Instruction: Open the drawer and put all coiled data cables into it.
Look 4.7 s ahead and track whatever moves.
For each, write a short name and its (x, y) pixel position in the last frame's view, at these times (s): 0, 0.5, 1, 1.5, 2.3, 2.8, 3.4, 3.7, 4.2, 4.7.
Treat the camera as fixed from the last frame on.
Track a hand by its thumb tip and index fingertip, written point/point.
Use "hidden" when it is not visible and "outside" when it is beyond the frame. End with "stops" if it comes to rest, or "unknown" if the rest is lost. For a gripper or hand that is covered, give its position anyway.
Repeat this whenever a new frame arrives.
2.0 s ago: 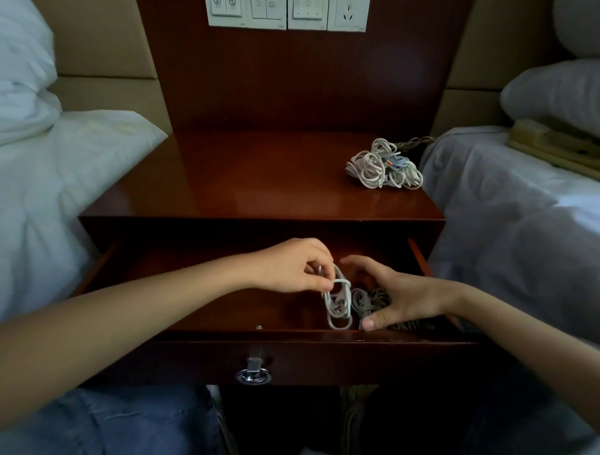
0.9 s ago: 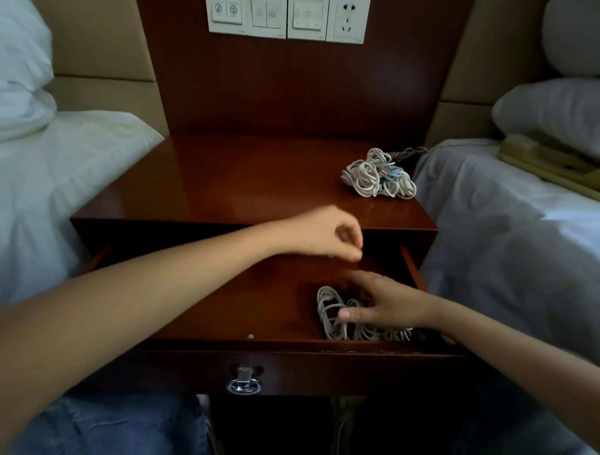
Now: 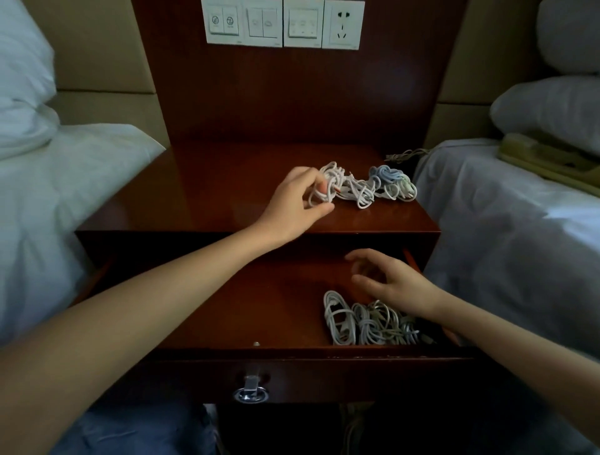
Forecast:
pinkish coiled cable: (325, 184) (324, 258) (312, 305) (318, 319) (323, 318) stops
bright white coiled cable: (357, 190) (357, 190) (357, 190) (357, 190) (357, 190) (357, 192) (307, 251) (291, 316) (299, 323) (298, 323)
left hand: (330, 206)/(324, 194) (310, 281)/(318, 252) (310, 286)/(307, 292) (317, 296)/(318, 293) (328, 278)/(330, 267) (364, 206)/(352, 184) (301, 273)/(317, 225) (284, 335)/(308, 295) (291, 341)/(314, 295) (279, 340)/(310, 291)
right hand: (349, 278)/(340, 254) (301, 292)/(308, 230) (302, 329)/(291, 270) (329, 343)/(310, 283) (326, 320)/(319, 271) (335, 278)/(325, 279) (336, 277)/(334, 275) (314, 327)/(309, 276) (307, 331)/(302, 276) (310, 325)/(303, 275)

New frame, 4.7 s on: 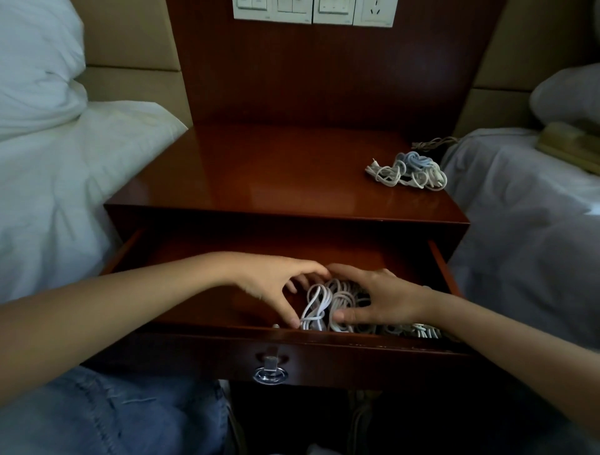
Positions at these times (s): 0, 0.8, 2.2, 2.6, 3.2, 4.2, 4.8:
thin off-white coiled cable: (386, 173) (394, 175) (287, 308) stops
light blue coiled cable: (416, 161) (416, 161) (416, 161) (416, 161) (416, 161) (394, 170) (334, 173)
thick cream coiled cable: (432, 176) (432, 176) (432, 176) (432, 176) (432, 176) (416, 183) (360, 187)
left hand: (297, 322)/(330, 276) (404, 188)/(390, 157) (284, 310)/(303, 304) (294, 306)/(306, 303) (368, 208)/(376, 209) (399, 187)/(390, 155) (345, 195)/(337, 158)
right hand: (329, 310)/(323, 260) (372, 241)/(362, 238) (311, 314)/(303, 269) (314, 308)/(308, 278) (395, 196)/(383, 188) (389, 199)/(403, 166) (338, 205)/(357, 180)

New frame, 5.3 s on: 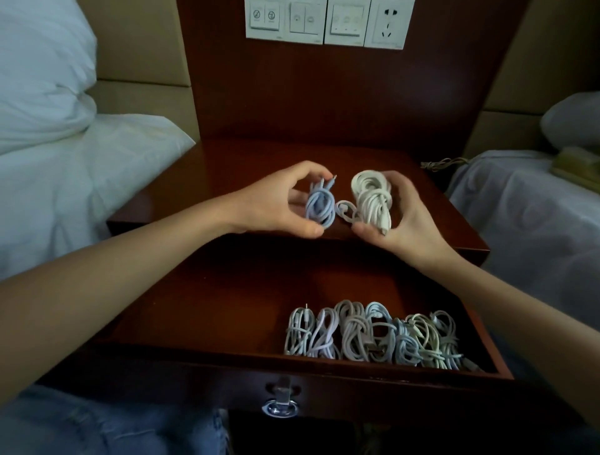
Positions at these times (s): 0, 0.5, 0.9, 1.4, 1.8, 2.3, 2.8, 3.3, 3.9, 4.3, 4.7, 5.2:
light blue coiled cable: (321, 205) (275, 320) (275, 334) (275, 330) (276, 329) (283, 327) stops
thick cream coiled cable: (373, 200) (305, 300) (302, 302) (260, 285) (249, 318) (255, 324) stops
small white coiled cable: (348, 211) (348, 211) (348, 211) (348, 211) (348, 211) (348, 211) (351, 215) (343, 211) (224, 309) (225, 327) (227, 328) (229, 332)
left hand: (322, 238)/(333, 183) (265, 345)/(299, 284) (257, 338)/(293, 290) (263, 262)/(272, 266) (252, 302)/(264, 293) (258, 312)/(271, 300) (352, 229)/(348, 200) (352, 241)/(341, 192) (217, 339)/(243, 293) (227, 343)/(255, 300) (235, 340)/(252, 308) (242, 325)/(248, 296)
right hand: (341, 225)/(373, 175) (286, 342)/(291, 253) (279, 343)/(291, 255) (250, 335)/(280, 235) (269, 343)/(269, 299) (250, 333)/(261, 268) (249, 341)/(256, 285) (251, 339)/(256, 282) (249, 339)/(254, 282) (249, 339)/(255, 284) (250, 353)/(256, 285) (254, 328)/(262, 273)

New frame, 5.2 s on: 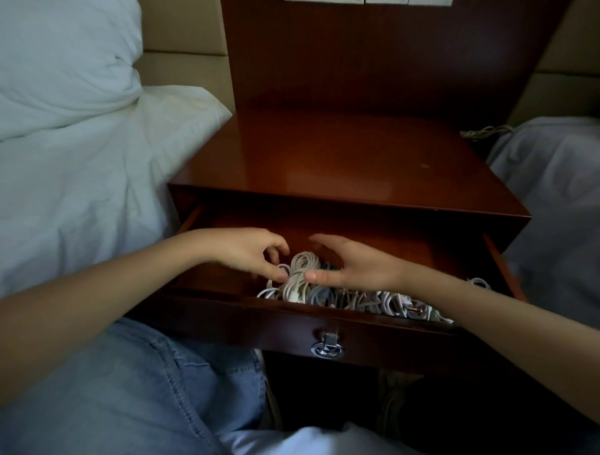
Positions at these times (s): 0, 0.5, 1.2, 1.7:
dark red wooden drawer: (334, 289) (335, 291) (334, 248) (335, 236)
left hand: (288, 277)/(291, 255) (293, 318)/(325, 240) (310, 238)/(311, 175) (317, 202)/(300, 191)
right hand: (302, 278)/(305, 233) (345, 320)/(320, 225) (343, 235)/(353, 175) (349, 206)/(355, 184)

